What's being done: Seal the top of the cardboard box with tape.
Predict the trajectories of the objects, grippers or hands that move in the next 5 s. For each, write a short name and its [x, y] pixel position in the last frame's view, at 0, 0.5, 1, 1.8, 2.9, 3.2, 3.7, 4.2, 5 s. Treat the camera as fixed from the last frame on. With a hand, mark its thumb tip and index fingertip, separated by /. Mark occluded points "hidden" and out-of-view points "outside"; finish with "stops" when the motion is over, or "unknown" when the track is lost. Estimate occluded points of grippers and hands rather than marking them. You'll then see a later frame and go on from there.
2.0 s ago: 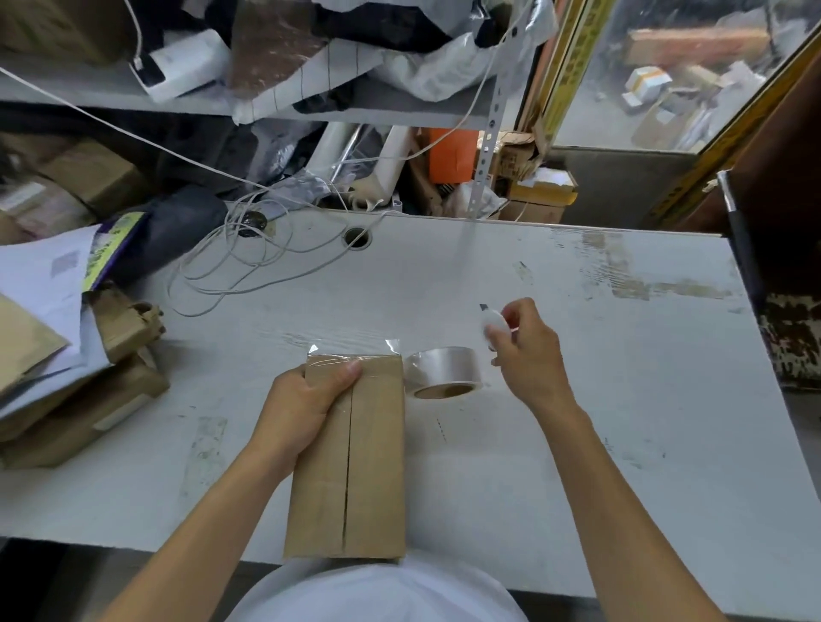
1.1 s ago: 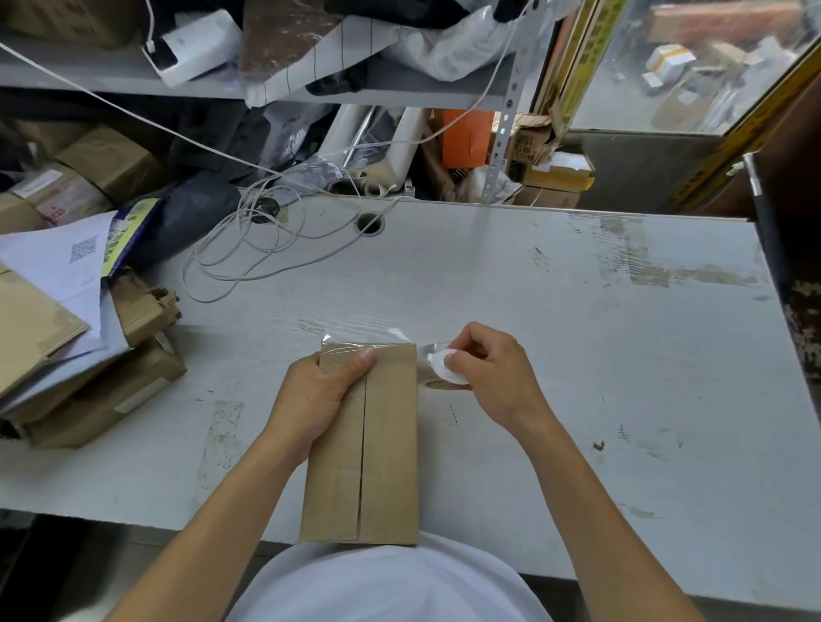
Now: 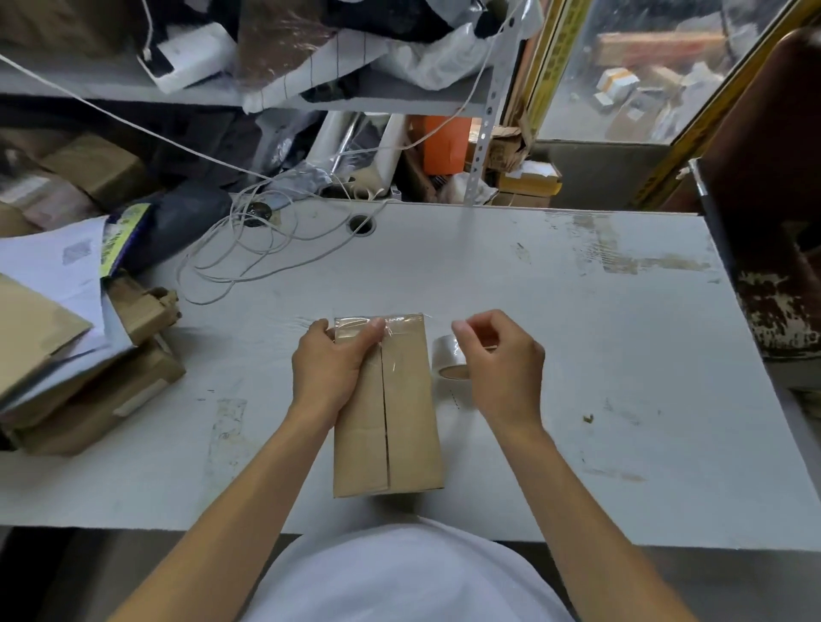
brown cardboard box: [386, 405] [386, 409] [389, 450] [387, 455] [393, 461] [381, 423] [339, 354] [293, 343] [338, 424]
roll of clear packing tape: [453, 358] [453, 358] [453, 358] [453, 358] [453, 358] [453, 358] hidden hidden [437, 363]
left hand: [379, 316]/[357, 324] [346, 320]/[338, 321] [361, 353]/[359, 353] [359, 365]/[345, 368] [371, 385]/[378, 372] [371, 464]/[335, 367] [313, 371]/[264, 327] [233, 321]/[218, 259] [321, 378]/[298, 329]
right hand: [461, 322]/[463, 334] [423, 327]/[417, 319] [422, 359]/[409, 355] [405, 360]/[428, 373] [394, 371]/[391, 374] [415, 331]/[408, 344] [380, 320]/[414, 353] [350, 402]/[409, 381] [452, 392]/[455, 349]

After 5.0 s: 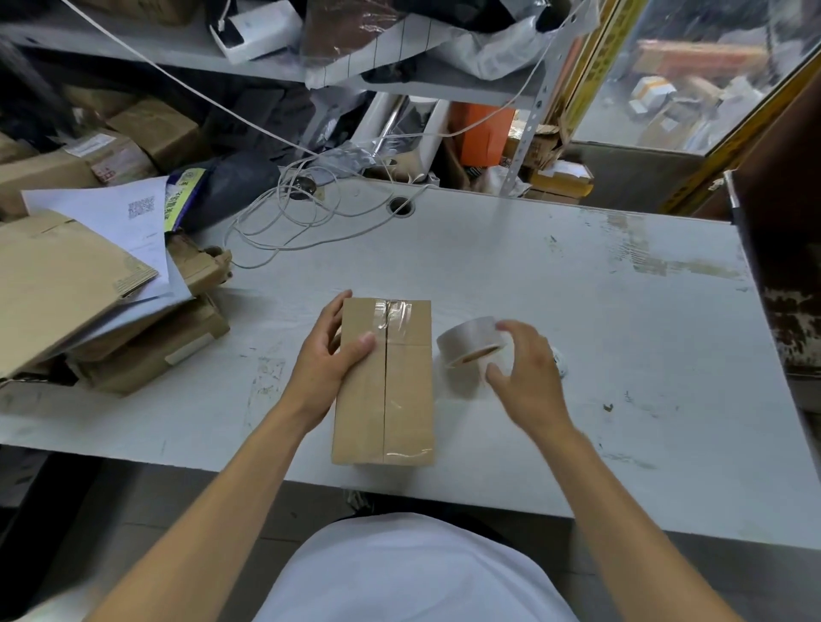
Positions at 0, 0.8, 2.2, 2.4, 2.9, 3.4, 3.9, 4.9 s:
brown cardboard box: [385, 381] [404, 382] stops
roll of clear packing tape: [470, 341] [471, 273] [429, 272] [424, 274] [416, 262] [409, 266] [429, 253] [473, 269]
left hand: [375, 336]/[352, 292] [494, 332]/[487, 298] [387, 253]/[385, 239] [379, 254]/[380, 238] [371, 263]/[371, 232] [369, 260]/[372, 230] [380, 245]/[389, 233] [369, 237]/[363, 231]
right hand: [490, 365]/[495, 325] [508, 256]/[481, 203] [417, 307]/[411, 251] [412, 310]/[407, 252] [399, 302]/[396, 239] [391, 308]/[392, 243] [404, 285]/[407, 230] [436, 256]/[450, 252]

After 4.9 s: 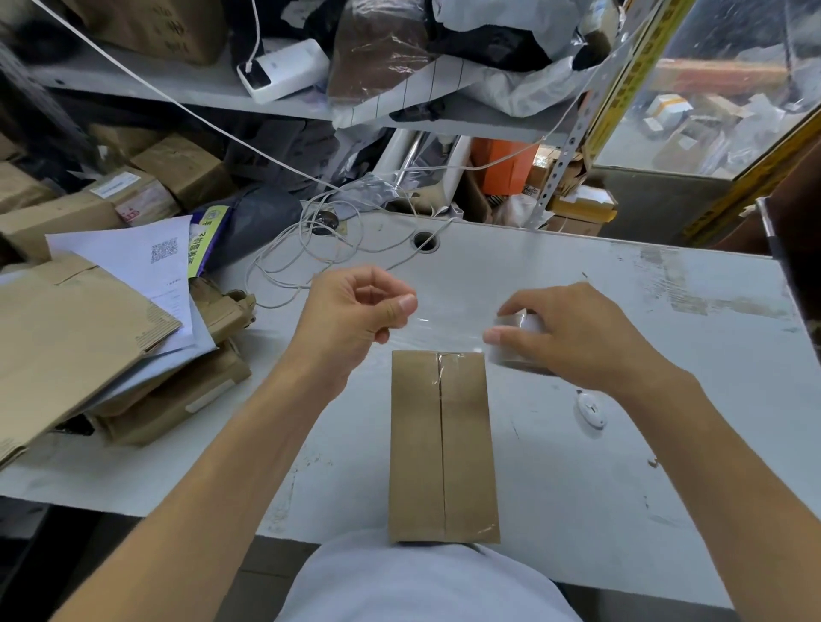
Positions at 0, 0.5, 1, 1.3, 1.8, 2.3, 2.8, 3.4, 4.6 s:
brown cardboard box: [443, 445] [443, 445] [443, 445] [440, 437] [439, 430] [435, 422] [436, 424] [460, 439] [436, 446]
roll of clear packing tape: [523, 339] [512, 358] [510, 364] [512, 370] [521, 374] [516, 377] [496, 368] [501, 322] [501, 322]
small white oval cutter: [590, 409] [590, 409] hidden hidden hidden hidden hidden [584, 374] [502, 356]
left hand: [410, 303]/[406, 299] [383, 339]/[382, 336] [384, 342]/[386, 340] [396, 335]/[408, 343] [390, 323]/[425, 339] [414, 323]/[409, 339] [432, 336]/[438, 365] [465, 353]/[443, 377] [418, 350]/[438, 383]
right hand: [483, 325]/[494, 314] [466, 341]/[524, 359] [457, 340]/[521, 353] [468, 342]/[501, 358] [487, 351]/[504, 361] [490, 344]/[509, 365] [506, 347]/[503, 355] [595, 375]/[605, 378] [521, 346]/[526, 356]

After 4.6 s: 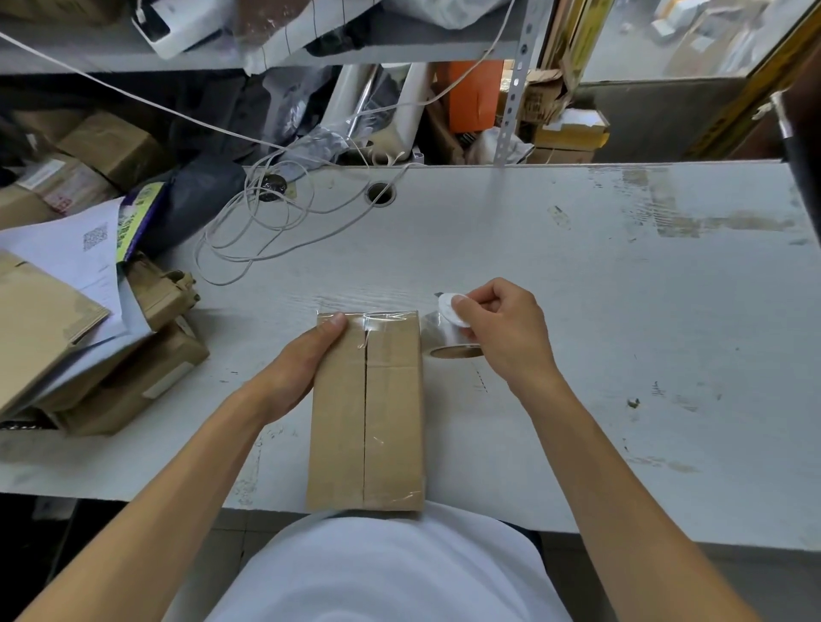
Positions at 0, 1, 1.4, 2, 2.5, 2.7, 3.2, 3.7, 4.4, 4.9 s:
brown cardboard box: [367, 412] [368, 416] [369, 414] [376, 404] [382, 402] [387, 405] [379, 394] [383, 395] [322, 350] [341, 340]
small white oval cutter: [453, 309] [526, 355] stops
left hand: [344, 313]/[373, 346] [358, 315]/[380, 351] [342, 321]/[328, 318] [357, 324]/[358, 322] [369, 313]/[351, 325] [368, 321]/[347, 318] [351, 305]/[359, 309] [329, 304]/[373, 319] [327, 334]/[326, 258] [307, 355]/[272, 294]
right hand: [456, 296]/[464, 306] [527, 340]/[538, 337] [411, 318]/[417, 312] [391, 318]/[401, 321] [406, 310]/[426, 328] [408, 323]/[427, 323] [384, 328]/[381, 320] [392, 316]/[382, 330] [370, 321]/[389, 282] [385, 379]/[432, 341]

